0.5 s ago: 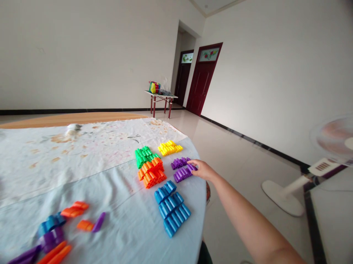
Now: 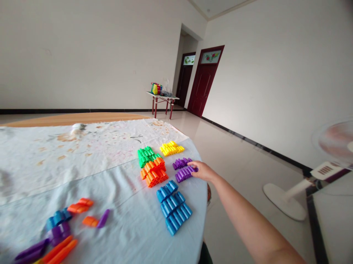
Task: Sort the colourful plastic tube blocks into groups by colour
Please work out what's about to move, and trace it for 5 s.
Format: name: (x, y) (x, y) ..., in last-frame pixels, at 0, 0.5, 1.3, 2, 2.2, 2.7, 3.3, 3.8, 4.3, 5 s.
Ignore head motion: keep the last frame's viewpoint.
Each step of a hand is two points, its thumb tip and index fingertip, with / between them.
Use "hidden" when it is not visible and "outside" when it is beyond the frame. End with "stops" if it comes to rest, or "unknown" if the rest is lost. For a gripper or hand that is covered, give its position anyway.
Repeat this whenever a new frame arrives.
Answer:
orange triple tube block: (60, 251) (60, 251) (60, 251) (106, 244) (107, 238) (110, 231) (155, 161) (156, 162) hidden hidden
right hand: (193, 173)/(187, 164) (137, 210)/(128, 207) (82, 255)/(65, 250) (104, 233)/(94, 239) (109, 227)/(102, 224) (114, 240)/(105, 221) (156, 168)/(150, 159) (157, 167)/(150, 159) (133, 184)/(126, 178) (81, 218)/(82, 213)

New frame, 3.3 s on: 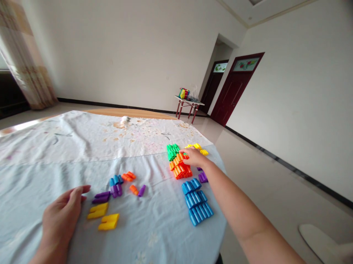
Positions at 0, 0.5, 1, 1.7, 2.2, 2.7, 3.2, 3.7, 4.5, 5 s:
orange triple tube block: (129, 176) (129, 176) (129, 176) (128, 178) (138, 191) (142, 209) (143, 206) (146, 207) (146, 207) (182, 162)
right hand: (185, 162)/(179, 153) (185, 161)/(180, 153) (168, 168)/(163, 162) (129, 183)/(130, 180) (143, 184)/(137, 184) (142, 199)/(139, 196) (142, 219)/(140, 201) (143, 218)/(143, 200) (147, 217)/(145, 202) (180, 169)/(179, 157)

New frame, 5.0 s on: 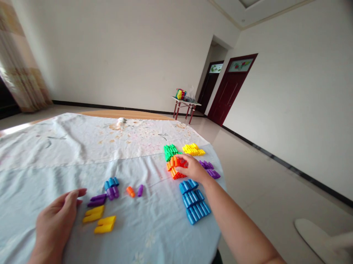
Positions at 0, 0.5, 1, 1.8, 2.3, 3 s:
orange triple tube block: (179, 162) (187, 153) (183, 156) (179, 157) hidden hidden
right hand: (177, 169)/(175, 157) (187, 159)/(182, 151) (186, 160)/(182, 152) (182, 157)/(179, 150) (139, 197)/(138, 185) (134, 200)/(132, 197)

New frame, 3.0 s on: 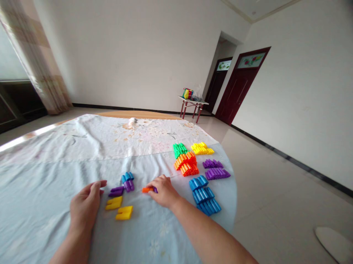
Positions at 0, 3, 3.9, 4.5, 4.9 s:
yellow double tube block: (124, 213) (206, 149) hidden hidden hidden
yellow double tube block: (114, 203) (114, 203) (127, 200) (136, 201) (142, 201)
blue triple tube block: (127, 177) (127, 177) (127, 177) (139, 181) (146, 184)
purple double tube block: (129, 186) (129, 186) (129, 186) (147, 183) (156, 181)
dark purple double tube block: (116, 191) (116, 191) (124, 188) (133, 192) (138, 194)
left hand: (101, 183)/(105, 183) (104, 184)/(106, 186) (127, 187)/(127, 187) unknown
right hand: (149, 192)/(147, 190) (206, 143)/(204, 143) (155, 182)/(152, 180) (160, 176)/(155, 177) (158, 180)/(155, 177)

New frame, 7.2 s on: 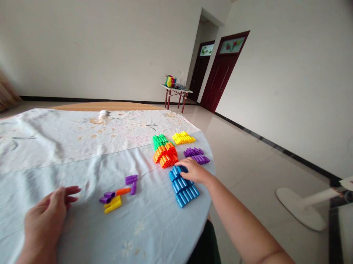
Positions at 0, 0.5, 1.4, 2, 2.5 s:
purple double tube block: (131, 179) (131, 179) (131, 179) (128, 182) (139, 192)
right hand: (183, 173)/(174, 166) (184, 169)/(173, 162) (136, 186)/(129, 181) (125, 185)/(125, 179) (140, 197)/(135, 193)

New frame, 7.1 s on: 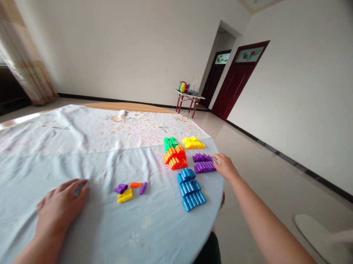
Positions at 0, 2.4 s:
dark purple double tube block: (121, 188) (143, 172)
left hand: (85, 186)/(84, 182) (95, 182)/(95, 184)
right hand: (214, 162)/(208, 158) (143, 176)/(145, 168)

